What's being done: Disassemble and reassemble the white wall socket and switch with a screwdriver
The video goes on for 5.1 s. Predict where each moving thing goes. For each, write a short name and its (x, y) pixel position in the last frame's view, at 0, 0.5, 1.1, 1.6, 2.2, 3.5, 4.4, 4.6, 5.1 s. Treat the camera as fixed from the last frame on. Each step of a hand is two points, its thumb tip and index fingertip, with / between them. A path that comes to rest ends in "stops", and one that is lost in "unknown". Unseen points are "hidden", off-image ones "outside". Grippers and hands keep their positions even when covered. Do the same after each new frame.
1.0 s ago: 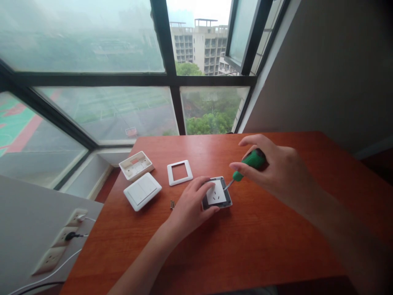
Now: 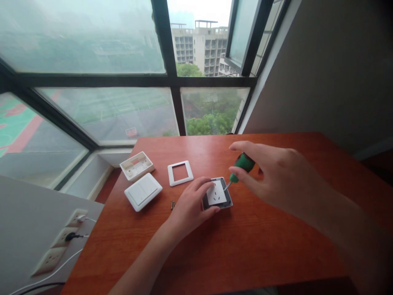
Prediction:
right hand: (236, 168)/(233, 152) (235, 164)/(236, 148) (236, 163)/(238, 148) (240, 163)/(231, 147) (234, 167)/(226, 146) (236, 167)/(229, 148) (229, 162)/(229, 144) (232, 164)/(223, 147) (237, 169)/(225, 151)

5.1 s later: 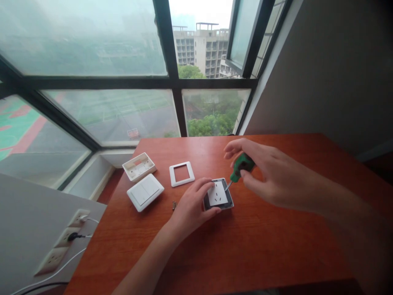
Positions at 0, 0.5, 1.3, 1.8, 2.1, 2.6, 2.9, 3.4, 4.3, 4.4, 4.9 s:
green-handled screwdriver: (239, 170) (236, 170) (236, 170) (237, 172) (237, 173) (236, 171) (237, 172) (260, 173) (264, 187) stops
left hand: (218, 210)/(219, 187) (219, 209)/(219, 187) (218, 210)/(218, 187) (219, 210)/(219, 186) (219, 210)/(219, 186) (219, 210)/(218, 187) (219, 211)/(219, 187) (177, 202)/(181, 197) (170, 209)/(171, 215) (171, 210)/(172, 215) (177, 211)/(182, 213)
right hand: (239, 169)/(227, 152) (232, 166)/(225, 148) (235, 170)/(223, 148) (237, 175)/(222, 154) (225, 170)/(234, 157) (232, 169)/(228, 151) (231, 170)/(235, 163) (264, 164)/(267, 159) (277, 174)/(276, 172) stops

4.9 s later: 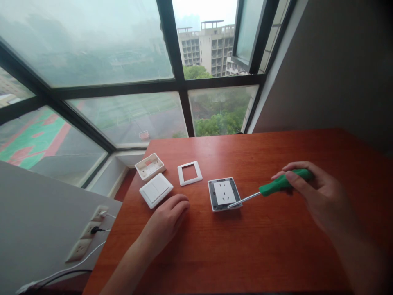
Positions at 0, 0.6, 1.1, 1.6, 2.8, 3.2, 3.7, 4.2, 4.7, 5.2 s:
small metal screw: hidden hidden hidden hidden (185, 205) (196, 199) (211, 192) hidden hidden hidden
left hand: (186, 209)/(191, 210) (195, 205)/(200, 206) (195, 203)/(198, 207) (188, 192)/(188, 196) (171, 212)/(174, 214) (200, 198)/(203, 202) (210, 191)/(215, 193) (212, 191)/(214, 196) (211, 191)/(210, 199) (213, 191)/(211, 198)

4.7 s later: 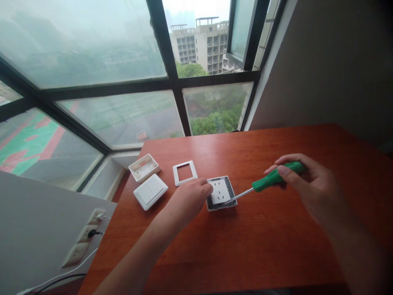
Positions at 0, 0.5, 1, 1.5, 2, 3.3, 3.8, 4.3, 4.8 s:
green-handled screwdriver: (266, 182) (266, 182) (267, 182) (261, 174) (247, 180) (216, 173) (216, 171) (214, 171) (212, 170)
left hand: (207, 191)/(206, 199) (209, 190)/(207, 198) (213, 192)/(207, 196) (206, 199)/(206, 187) (215, 214)/(213, 183) (215, 214)/(212, 194) (216, 213)/(212, 195) (216, 213)/(214, 195) (215, 212)/(215, 187)
right hand: (277, 167)/(277, 165) (277, 168)/(277, 165) (277, 168)/(278, 166) (270, 161)/(272, 161) (252, 172)/(255, 167) (214, 173)/(212, 164) (211, 172)/(213, 163) (200, 167)/(217, 163) (206, 167)/(203, 155)

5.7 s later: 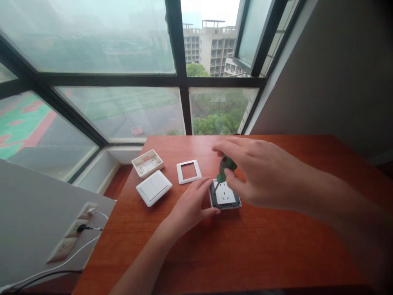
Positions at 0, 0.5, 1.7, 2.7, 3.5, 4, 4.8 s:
left hand: (218, 213)/(219, 183) (217, 213)/(215, 183) (216, 211)/(215, 183) (215, 206)/(214, 182) stops
right hand: (224, 168)/(219, 160) (222, 164)/(217, 155) (216, 162)/(211, 154) (220, 159)/(213, 151) (209, 160)/(219, 154) (212, 159)/(218, 148) (220, 162)/(210, 148)

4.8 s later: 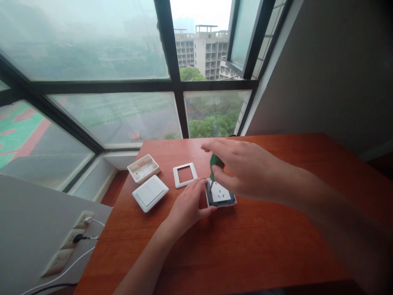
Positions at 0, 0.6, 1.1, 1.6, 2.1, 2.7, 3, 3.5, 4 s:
right hand: (213, 165)/(203, 151) (213, 168)/(199, 152) (208, 161)/(207, 150) (208, 166)/(211, 158) (212, 164)/(206, 149) (210, 167)/(204, 152) (214, 164)/(205, 149) stops

